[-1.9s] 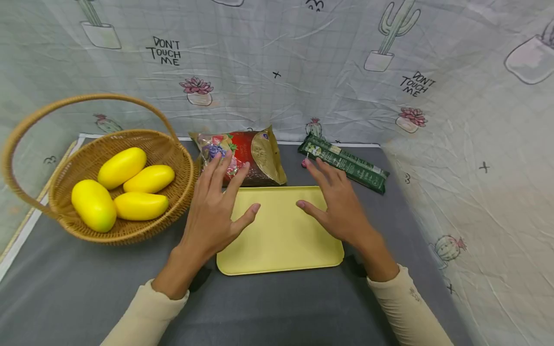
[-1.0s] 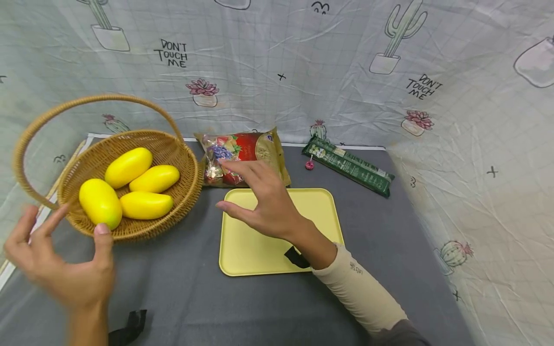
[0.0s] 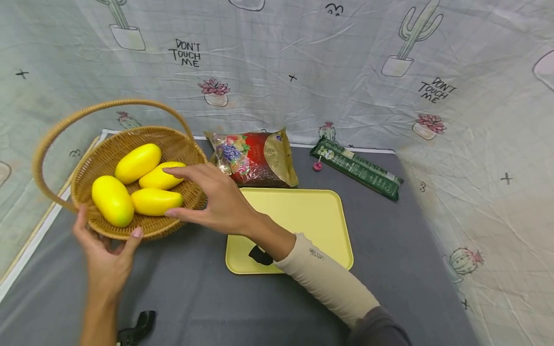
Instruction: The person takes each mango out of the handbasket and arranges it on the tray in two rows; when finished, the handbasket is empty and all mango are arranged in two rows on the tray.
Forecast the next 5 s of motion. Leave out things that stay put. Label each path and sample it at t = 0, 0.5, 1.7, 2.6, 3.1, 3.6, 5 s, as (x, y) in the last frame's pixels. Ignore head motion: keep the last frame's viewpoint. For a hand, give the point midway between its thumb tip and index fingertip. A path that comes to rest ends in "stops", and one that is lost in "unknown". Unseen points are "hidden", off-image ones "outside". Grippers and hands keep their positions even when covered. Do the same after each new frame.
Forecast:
yellow mango: (156, 202) (156, 202) (154, 204) (154, 190) (183, 180) (227, 175) (253, 193)
right hand: (164, 194) (143, 203) (142, 204) (149, 190) (180, 178) (225, 172) (251, 187)

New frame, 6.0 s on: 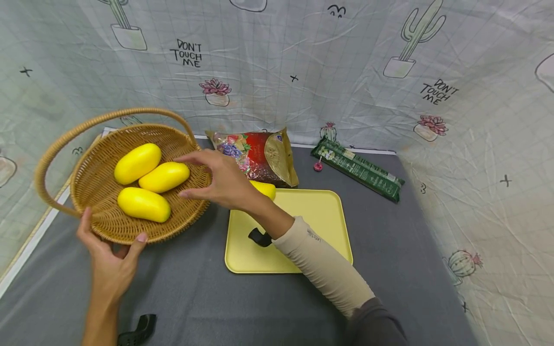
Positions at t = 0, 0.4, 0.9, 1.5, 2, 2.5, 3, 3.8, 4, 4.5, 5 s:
yellow mango: (144, 204) (144, 204) (144, 204) (143, 205) (145, 215) (137, 206) (151, 190) (221, 176) (239, 178) (282, 182) (306, 191)
right hand: (175, 179) (148, 187) (129, 201) (127, 206) (131, 215) (128, 206) (146, 189) (215, 176) (234, 177) (277, 182) (301, 191)

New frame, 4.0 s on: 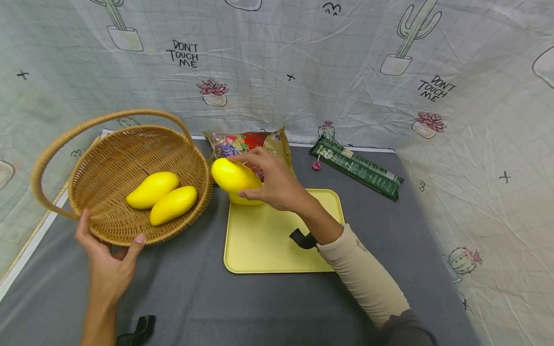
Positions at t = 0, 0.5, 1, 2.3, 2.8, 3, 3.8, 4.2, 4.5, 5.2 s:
yellow mango: (236, 178) (280, 181) (304, 190) (307, 197) stops
yellow mango: (173, 205) (173, 205) (173, 205) (173, 205) (173, 205) (173, 205) (171, 205) (168, 206) (160, 210) (167, 193)
right hand: (231, 177) (275, 181) (299, 190) (228, 180) (167, 189) (154, 196) (159, 206) (159, 211) (153, 214) (163, 194)

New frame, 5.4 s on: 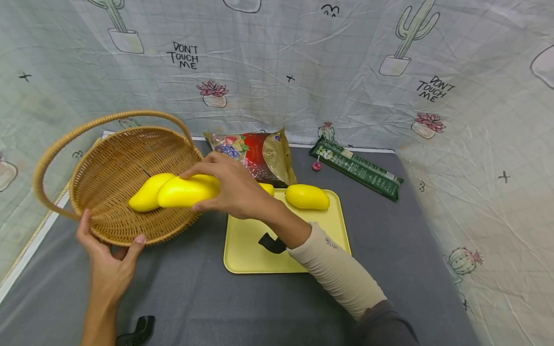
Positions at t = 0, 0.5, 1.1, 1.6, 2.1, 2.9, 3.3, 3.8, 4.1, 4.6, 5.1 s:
yellow mango: (188, 191) (237, 205) (246, 223) (244, 225) stops
yellow mango: (154, 191) (154, 191) (154, 191) (154, 191) (154, 191) (154, 191) (152, 193) (150, 194) (149, 202) (148, 215) (138, 212)
right hand: (185, 194) (232, 209) (241, 226) (239, 228) (220, 210) (142, 197) (134, 194) (138, 194) (143, 203) (145, 217) (137, 214)

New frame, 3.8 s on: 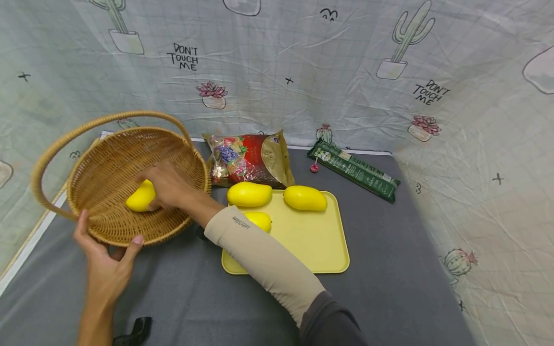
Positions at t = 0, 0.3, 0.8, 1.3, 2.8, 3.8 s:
yellow mango: (148, 194) (147, 202) (146, 215) (137, 213) (242, 199) (300, 225)
right hand: (136, 194) (141, 203) (143, 217) (135, 214) (239, 201) (299, 227)

